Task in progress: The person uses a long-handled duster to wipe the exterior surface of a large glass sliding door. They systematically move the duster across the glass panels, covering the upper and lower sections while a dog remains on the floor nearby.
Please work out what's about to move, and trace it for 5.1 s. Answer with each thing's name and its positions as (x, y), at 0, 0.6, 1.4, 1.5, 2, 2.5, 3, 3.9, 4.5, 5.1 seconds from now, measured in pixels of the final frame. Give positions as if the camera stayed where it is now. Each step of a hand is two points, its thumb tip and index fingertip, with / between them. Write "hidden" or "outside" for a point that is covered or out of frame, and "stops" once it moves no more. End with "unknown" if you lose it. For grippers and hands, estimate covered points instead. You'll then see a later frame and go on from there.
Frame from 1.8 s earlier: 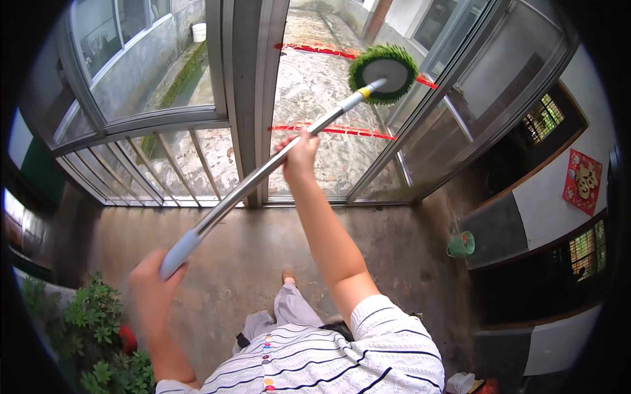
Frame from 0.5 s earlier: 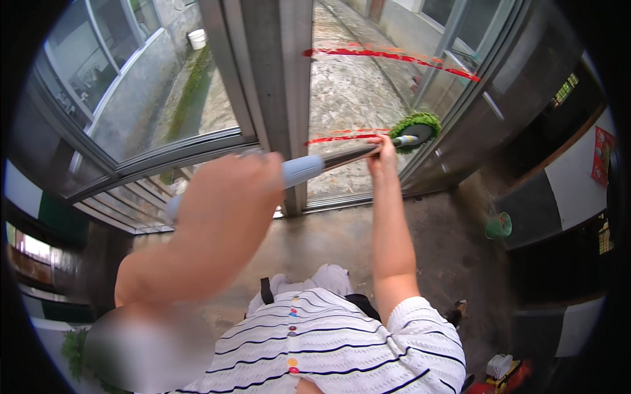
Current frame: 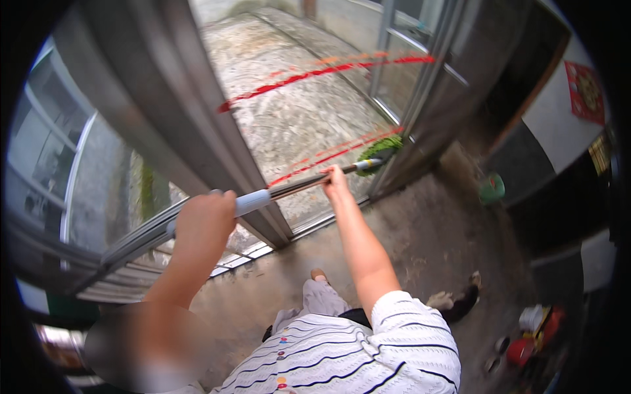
long-handled duster with green head: (301, 184) (309, 164) (297, 195) (302, 183) (296, 201) (223, 254) (209, 302) (177, 312) (202, 314) (264, 269)
left hand: (237, 218)/(229, 210) (253, 167)/(233, 154) (264, 199)/(258, 185) (265, 182)/(259, 168) (249, 226)/(240, 215) (148, 331)/(134, 319) (161, 380)/(146, 367) (148, 373)/(135, 362) (170, 373)/(160, 363) (216, 330)/(220, 313)
right hand: (330, 166)/(330, 168) (324, 165)/(323, 167) (306, 194)/(307, 197) (317, 182)/(317, 184) (317, 188)/(316, 191) (255, 206)/(253, 212) (236, 247)/(234, 251) (212, 249)/(212, 255) (226, 269)/(226, 276) (283, 240)/(285, 244)

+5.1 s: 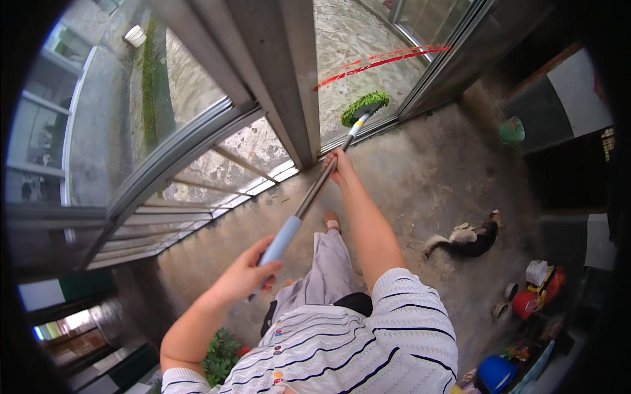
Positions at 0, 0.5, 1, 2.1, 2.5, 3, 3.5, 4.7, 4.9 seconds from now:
long-handled duster with green head: (322, 179) (317, 152) (347, 145) (375, 123) (356, 138) (375, 132) (385, 119) (382, 130) (360, 142)
left hand: (281, 265)/(279, 241) (281, 213)/(272, 196) (346, 159)/(336, 156) (359, 150)/(347, 143) (343, 167)/(331, 159) (364, 158)/(356, 151) (371, 160)/(362, 151) (362, 172)/(358, 163) (338, 189)/(333, 178)
right hand: (331, 149)/(333, 154) (314, 149)/(315, 153) (342, 141)/(344, 145) (369, 121)/(369, 126) (346, 138)/(345, 142) (374, 126)/(372, 131) (370, 130)/(371, 133) (364, 138)/(366, 142) (342, 150)/(345, 154)

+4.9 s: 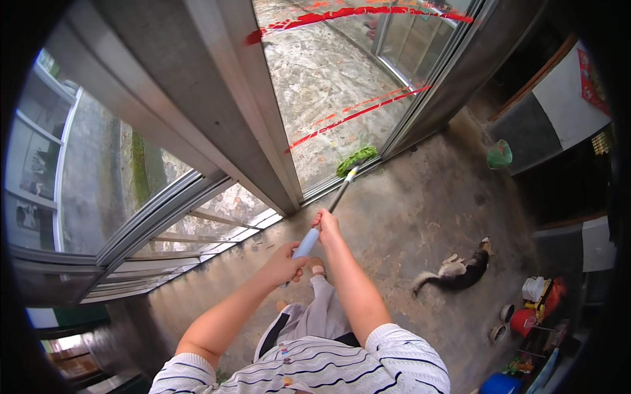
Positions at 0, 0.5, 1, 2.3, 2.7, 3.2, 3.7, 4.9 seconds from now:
long-handled duster with green head: (333, 205) (298, 264) outside hidden (408, 329) hidden hidden hidden
left hand: (308, 260)/(305, 246) (240, 362)/(245, 329) outside outside (321, 390)/(321, 387) (441, 373)/(421, 355) (480, 275)/(449, 273) unknown
right hand: (318, 209)/(321, 213) (296, 232)/(295, 244) (236, 331)/(272, 310) unknown

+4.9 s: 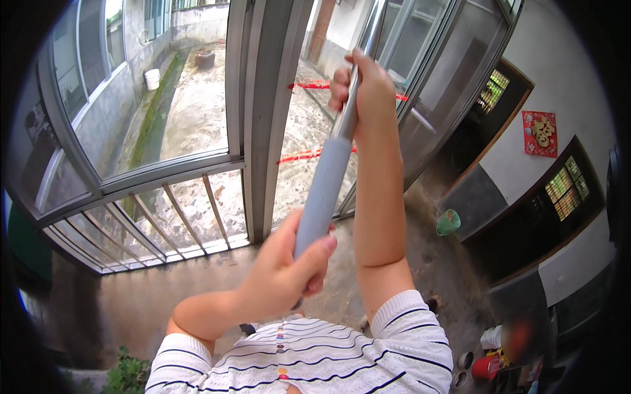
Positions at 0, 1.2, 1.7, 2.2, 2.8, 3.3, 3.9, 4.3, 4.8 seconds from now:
long-handled duster with green head: (357, 74) (307, 69) (261, 28) hidden outside hidden outside (58, 43) (51, 82)
left hand: (334, 232)/(333, 230) (284, 251)/(279, 256) (250, 221)/(254, 235) outside/(251, 1) (157, 59)/(180, 89) (86, 73)/(113, 104) (94, 96)/(115, 135) (69, 168)/(97, 204) (80, 197)/(100, 231)
right hand: (360, 51)/(353, 62) (274, 167)/(278, 172) (240, 146)/(232, 149) outside outside/(151, 18) (84, 19)/(91, 43) (102, 13)/(102, 42) unknown

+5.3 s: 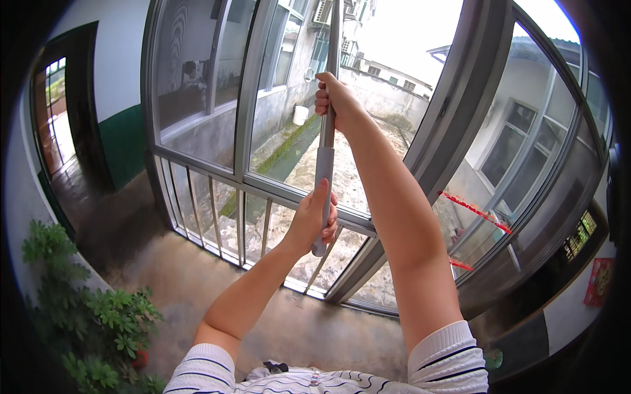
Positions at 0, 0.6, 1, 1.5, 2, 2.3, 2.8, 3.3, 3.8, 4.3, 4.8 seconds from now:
long-handled duster with green head: (330, 89) (389, 87) (449, 130) (382, 103) (369, 106) (370, 144) (372, 138) (375, 135) (373, 132) (391, 116) (428, 104)
left hand: (322, 179)/(333, 203) (399, 173)/(399, 200) (440, 226)/(438, 245) (392, 187)/(397, 213) (385, 188)/(387, 210) (387, 231)/(390, 251) (395, 216)/(397, 234) (388, 215)/(393, 235) (342, 170)/(330, 175) (382, 90)/(379, 100) (431, 75)/(419, 79)
right hand: (317, 76)/(323, 87) (372, 72)/(372, 85) (437, 137)/(436, 149) (363, 102)/(365, 113) (349, 100)/(350, 112) (357, 145)/(360, 158) (362, 129)/(363, 139) (360, 136)/(357, 144) (372, 178)/(370, 177) (406, 187)/(411, 190) (427, 158)/(421, 173)

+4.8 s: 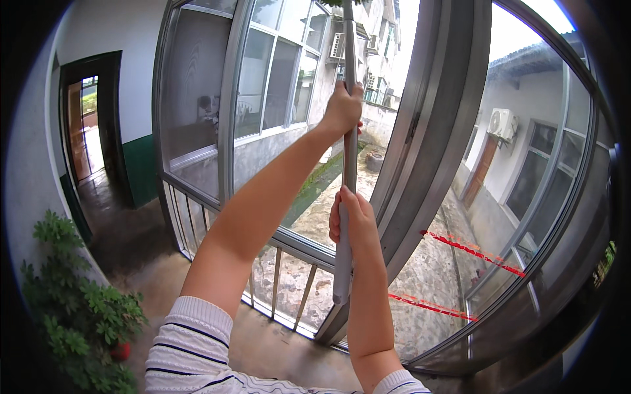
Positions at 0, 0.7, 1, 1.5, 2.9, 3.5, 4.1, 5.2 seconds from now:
long-handled duster with green head: (351, 118) (340, 128) (372, 140) (379, 179) (359, 124) (365, 125) (382, 150) (354, 196)
left hand: (361, 84)/(354, 92) (349, 96)/(341, 105) (383, 104)/(372, 112) (390, 168)/(376, 168) (384, 78)/(371, 90) (381, 79)/(366, 87) (389, 109)/(375, 118) (363, 202)/(350, 197)
right hand: (345, 187)/(340, 206) (337, 195)/(334, 211) (360, 208)/(353, 225) (348, 262)/(340, 277) (303, 227)/(309, 227) (321, 245)/(327, 243) (362, 268)/(365, 262) (313, 298)/(316, 303)

